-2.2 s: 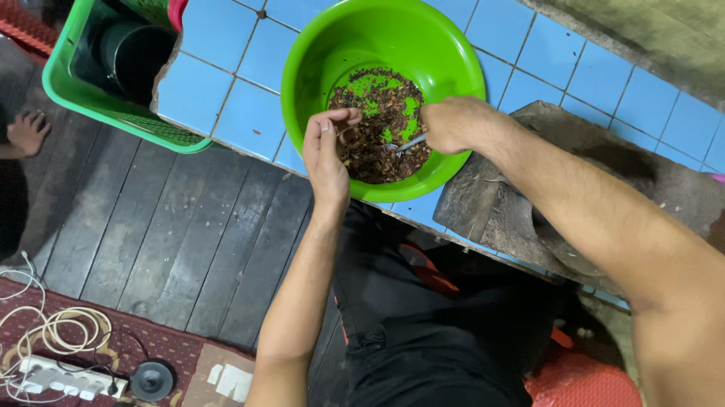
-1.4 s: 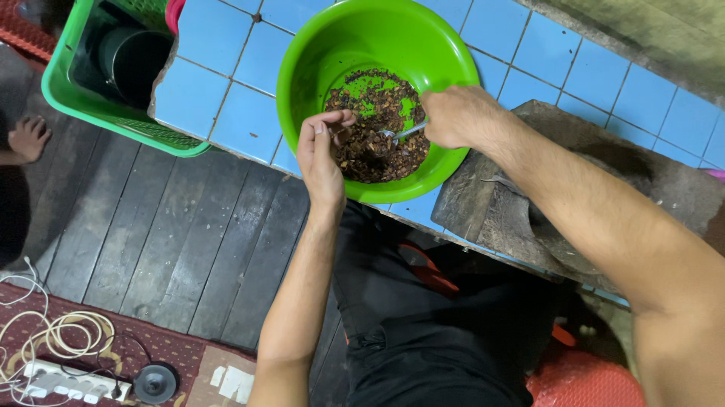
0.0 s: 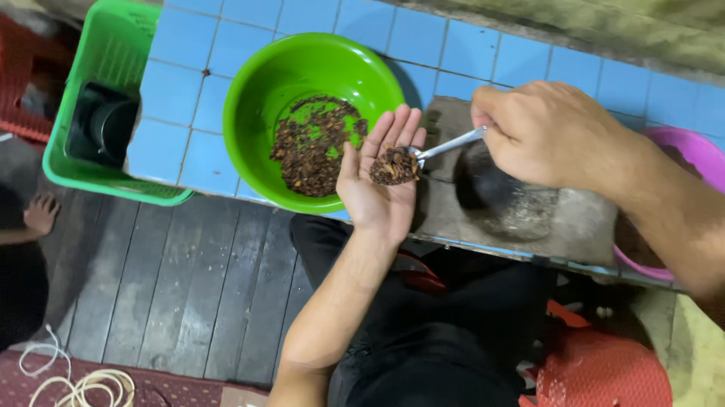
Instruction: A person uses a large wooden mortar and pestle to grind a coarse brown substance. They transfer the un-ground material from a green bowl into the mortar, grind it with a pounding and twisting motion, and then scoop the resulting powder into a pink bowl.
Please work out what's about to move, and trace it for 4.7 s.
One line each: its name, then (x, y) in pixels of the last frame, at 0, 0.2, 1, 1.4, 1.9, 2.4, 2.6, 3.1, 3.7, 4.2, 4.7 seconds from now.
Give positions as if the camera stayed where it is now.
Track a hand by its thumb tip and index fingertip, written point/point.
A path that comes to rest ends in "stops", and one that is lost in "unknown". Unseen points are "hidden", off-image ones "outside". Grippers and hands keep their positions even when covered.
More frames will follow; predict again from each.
metal spoon: (446, 147) (484, 159) (524, 170) (524, 158) (506, 167) (504, 169) (504, 169) (504, 169) (504, 169) (504, 169) (521, 160)
wooden pestle: hidden hidden hidden hidden hidden hidden (579, 192) (572, 196) (659, 259) (706, 275) (526, 188)
left hand: (349, 141)/(392, 115) (395, 139)/(445, 120) (536, 139)/(554, 138) (527, 128)/(551, 127) (582, 152)/(593, 145) (623, 299)/(632, 288) (567, 284)/(551, 261) (539, 271)/(537, 258) (667, 334)/(709, 337) outside (577, 186)/(562, 178)
right hand: (497, 128)/(494, 133) (568, 147)/(556, 147) (601, 187)/(603, 182) (591, 183)/(591, 175) (575, 170)/(574, 156) (615, 242)/(612, 233) (571, 245)/(568, 240) (559, 236)/(558, 233) (638, 299)/(632, 281) (700, 359)/(681, 326) (568, 164)/(597, 150)

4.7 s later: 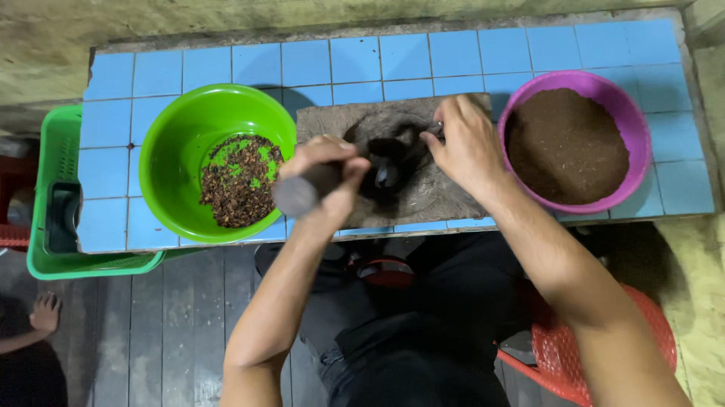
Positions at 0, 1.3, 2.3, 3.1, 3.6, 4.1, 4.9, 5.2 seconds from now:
metal spoon: (415, 145) (433, 132) (424, 138) (424, 134) (434, 120) (426, 94) (417, 102) (417, 102)
wooden pestle: (338, 172) (326, 162) (366, 182) (375, 182) (342, 177) (349, 179) (360, 177) (356, 181)
left hand: (369, 159)/(353, 156) (305, 118)/(315, 141) (377, 166)/(375, 190) (394, 163)/(382, 195) (322, 155)/(329, 188) (338, 153)/(336, 180) (358, 151)/(358, 181) (350, 167)/(356, 199)
right hand: (426, 138)/(440, 119) (438, 124)/(434, 127) (425, 128)/(424, 129) (432, 128)/(428, 128) (462, 111)/(443, 113) (439, 96)/(427, 85) (438, 100)/(427, 91) (441, 102)/(425, 96)

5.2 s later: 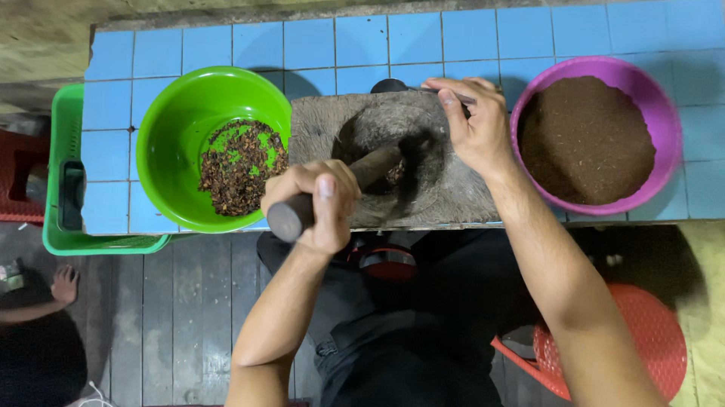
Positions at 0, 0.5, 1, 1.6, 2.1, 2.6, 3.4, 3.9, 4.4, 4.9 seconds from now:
wooden pestle: (340, 185) (357, 187) (356, 182) (335, 187) (367, 197) (333, 204) (346, 169) (362, 161) (331, 182) (361, 185)
left hand: (332, 172)/(340, 204) (362, 165)/(361, 198) (368, 158)/(364, 188) (327, 163)/(336, 196) (388, 188)/(377, 215) (326, 212)/(336, 236) (353, 118)/(345, 157) (385, 136)/(381, 159) (306, 154)/(321, 207) (385, 161)/(377, 194)

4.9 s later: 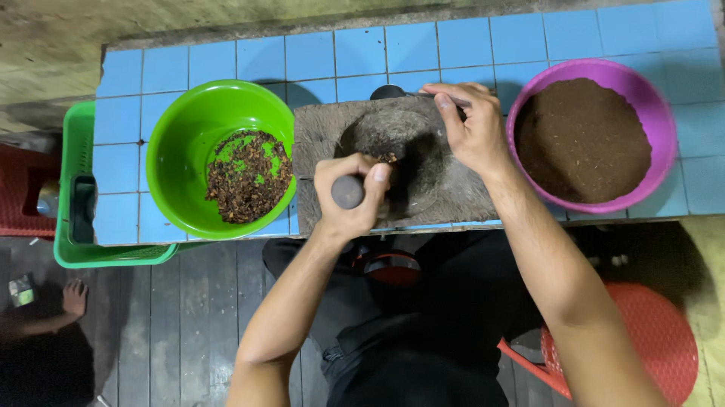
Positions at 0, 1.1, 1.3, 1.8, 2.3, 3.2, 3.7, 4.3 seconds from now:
wooden pestle: (362, 185) (343, 188) (332, 191) (358, 195) (352, 177) (348, 187) (333, 198) (349, 191)
left hand: (385, 161)/(378, 194) (344, 156)/(346, 199) (331, 183)/(333, 225) (368, 179)/(362, 213) (358, 147)/(357, 186) (360, 160)/(353, 200) (333, 172)/(333, 213) (361, 167)/(354, 205)

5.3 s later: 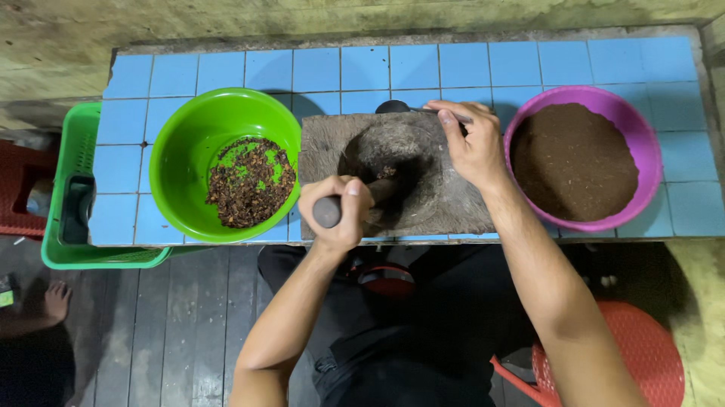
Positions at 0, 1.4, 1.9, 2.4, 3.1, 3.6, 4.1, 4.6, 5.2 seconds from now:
wooden pestle: (356, 199) (369, 200) (343, 206) (367, 190) (369, 186) (347, 199) (381, 202) (360, 208) (369, 201)
left hand: (358, 176)/(355, 214) (391, 186)/(374, 213) (339, 189)/(342, 219) (376, 165)/(365, 201) (384, 161)/(374, 194) (341, 185)/(341, 220) (395, 207)/(385, 231) (351, 248)/(352, 266) (379, 196)/(371, 222)

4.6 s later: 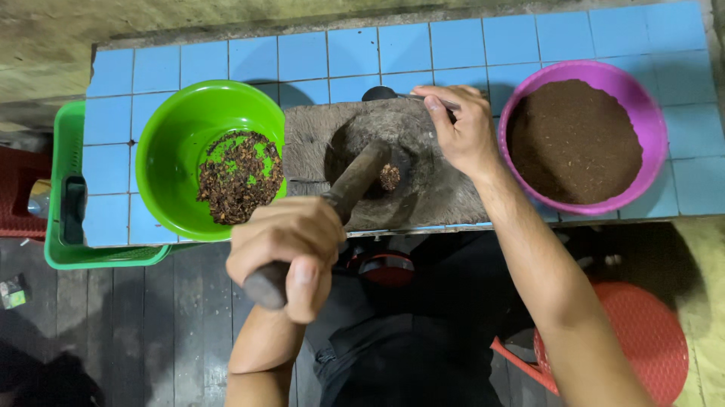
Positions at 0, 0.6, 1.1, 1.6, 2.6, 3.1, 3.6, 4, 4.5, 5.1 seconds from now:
metal spoon: (410, 96) (411, 96) (410, 95) (410, 96) (408, 96) (409, 95) (409, 95) (408, 96) (398, 151) (398, 162)
wooden pestle: (328, 213) (348, 199) (368, 194) (339, 209) (322, 217) (353, 203) (336, 208) (333, 198) (279, 204) (280, 206)
left hand: (315, 259)/(324, 273) (358, 194)/(352, 220) (387, 191)/(369, 212) (350, 200)/(346, 228) (316, 227)/(324, 254) (366, 197)/(359, 224) (349, 215)/(345, 241) (330, 176)/(330, 209) (245, 200)/(261, 227) (226, 214)/(246, 233)
right hand: (430, 97)/(413, 92) (429, 95)/(413, 90) (429, 96)/(416, 89) (430, 96)/(414, 91) (430, 98)/(414, 95) (430, 95)/(412, 91) (431, 95)/(413, 90) (428, 97)/(412, 93) (408, 164)/(402, 158) (408, 170)/(405, 167)

